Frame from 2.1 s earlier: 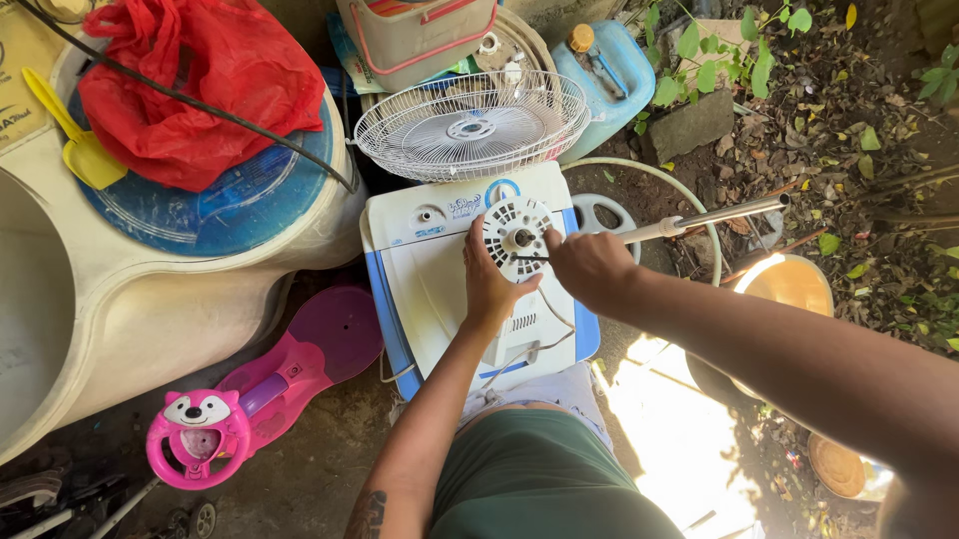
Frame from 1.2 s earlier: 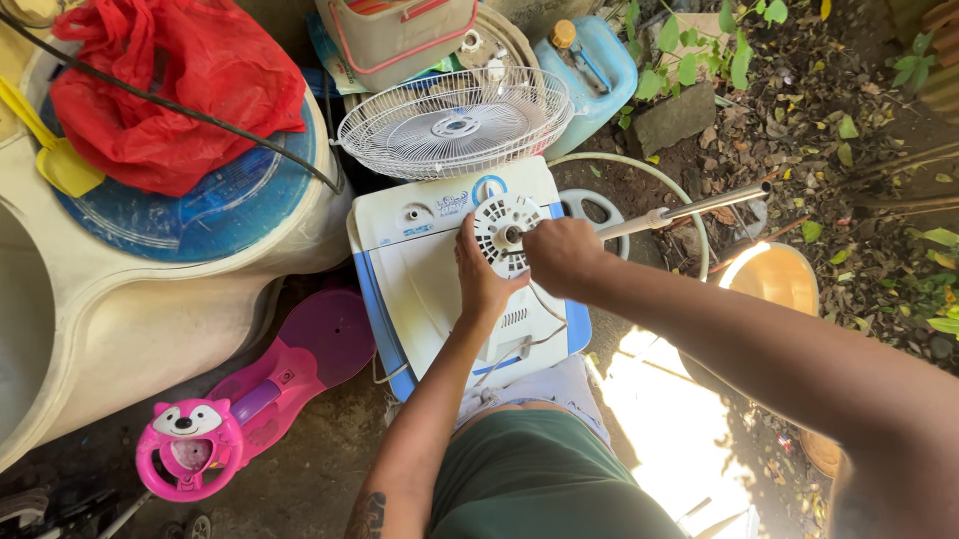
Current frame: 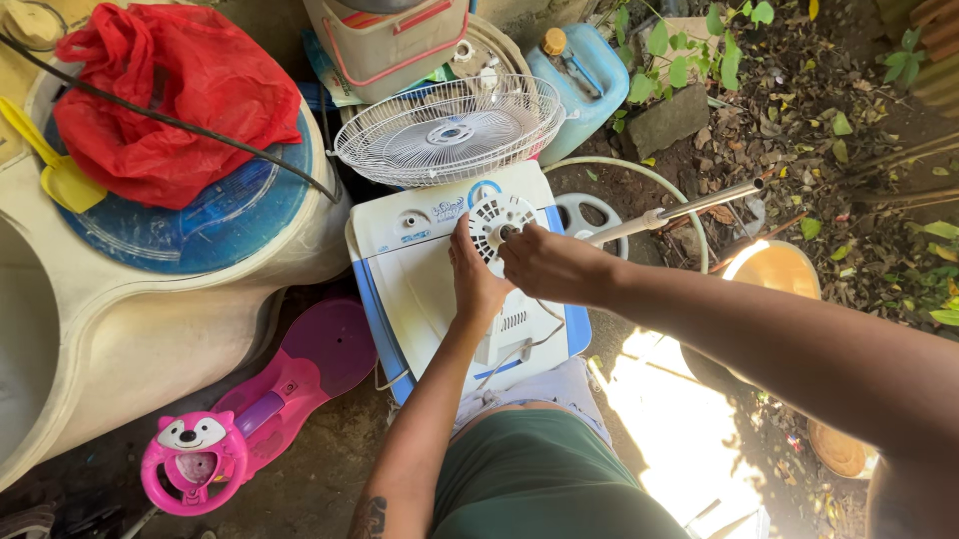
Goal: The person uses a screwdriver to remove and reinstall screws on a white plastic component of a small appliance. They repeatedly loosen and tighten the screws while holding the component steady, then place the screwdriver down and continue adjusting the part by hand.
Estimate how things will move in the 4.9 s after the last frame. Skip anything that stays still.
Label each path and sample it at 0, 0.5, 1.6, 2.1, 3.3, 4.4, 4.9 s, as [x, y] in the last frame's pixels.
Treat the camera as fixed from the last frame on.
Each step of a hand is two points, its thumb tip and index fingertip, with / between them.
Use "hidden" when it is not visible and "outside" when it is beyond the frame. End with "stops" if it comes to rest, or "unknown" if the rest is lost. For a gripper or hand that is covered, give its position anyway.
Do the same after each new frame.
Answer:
black-handled screwdriver: hidden [526, 256] [509, 254] hidden hidden [577, 119] [582, 98]
white plastic fan motor housing: [501, 234] [503, 239] [499, 238] [498, 238] [502, 241] [496, 243] [501, 255]
left hand: [531, 269]/[464, 202] [532, 270]/[463, 204] [530, 271]/[462, 206] [529, 278]/[462, 209] [530, 275]/[461, 210] [518, 261]/[436, 195] [519, 146]/[515, 134]
right hand: [532, 264]/[532, 258] [537, 266]/[553, 262] [539, 263]/[523, 236] [523, 260]/[531, 256] [538, 263]/[545, 258] [584, 121]/[565, 109] [572, 119]/[568, 110]

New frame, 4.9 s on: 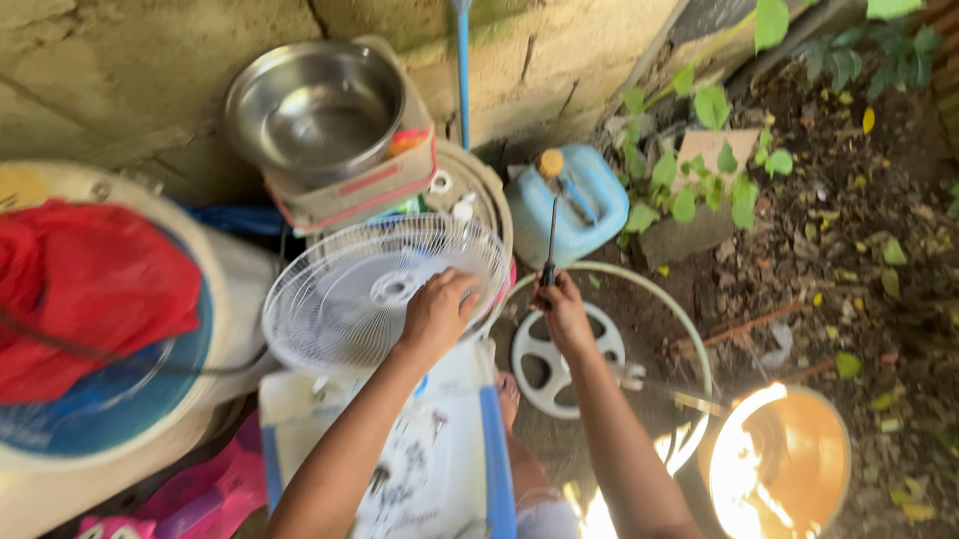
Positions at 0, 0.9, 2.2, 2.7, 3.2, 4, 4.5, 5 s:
black-handled screwdriver: [550, 255] [507, 215] [552, 298] [463, 394] [479, 389] [473, 384] [482, 389] [470, 406]
white plastic fan motor housing: [402, 472] [402, 472] [402, 472] [389, 462] [396, 450] stops
left hand: [474, 299]/[473, 284] [472, 198]/[463, 195] [496, 275]/[497, 263] [383, 409]/[379, 398] [393, 414]/[389, 405] [390, 405]/[385, 399] [399, 413]/[396, 414] [391, 429]/[390, 413]
right hand: [536, 275]/[534, 264] [494, 200]/[489, 201] [526, 303]/[515, 298] [441, 407]/[437, 399] [458, 399]/[456, 390] [452, 395]/[449, 387] [459, 399]/[455, 390] [486, 426]/[480, 405]

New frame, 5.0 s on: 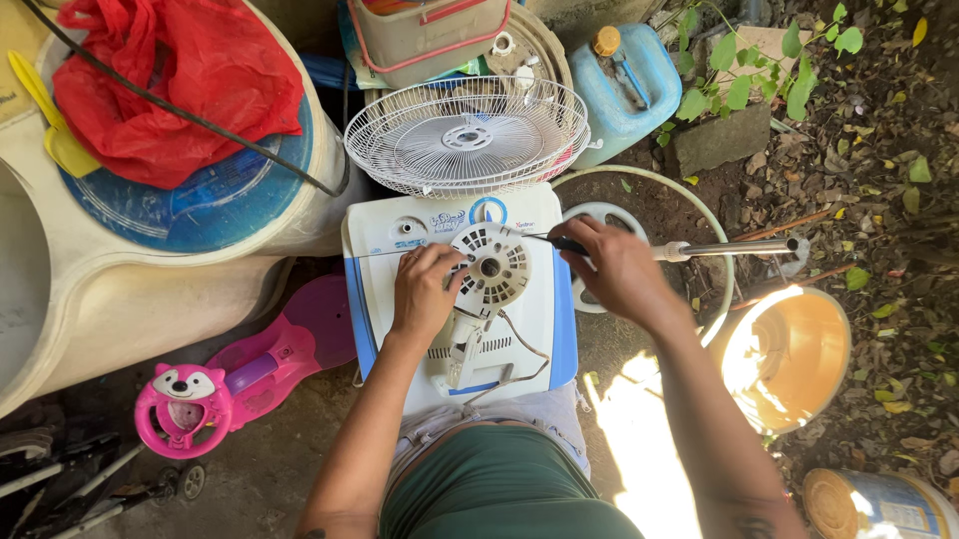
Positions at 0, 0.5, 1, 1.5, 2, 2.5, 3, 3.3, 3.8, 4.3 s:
black-handled screwdriver: [551, 240] [500, 254] [494, 251] stops
right hand: [567, 256]/[560, 239] [535, 255]/[524, 253] [524, 256]/[519, 254] [529, 255]/[521, 253] [521, 254]/[518, 253] [527, 252]/[518, 250] [527, 256]/[521, 256] [529, 252]/[519, 253] [516, 260]/[514, 261] [521, 256]/[521, 255]

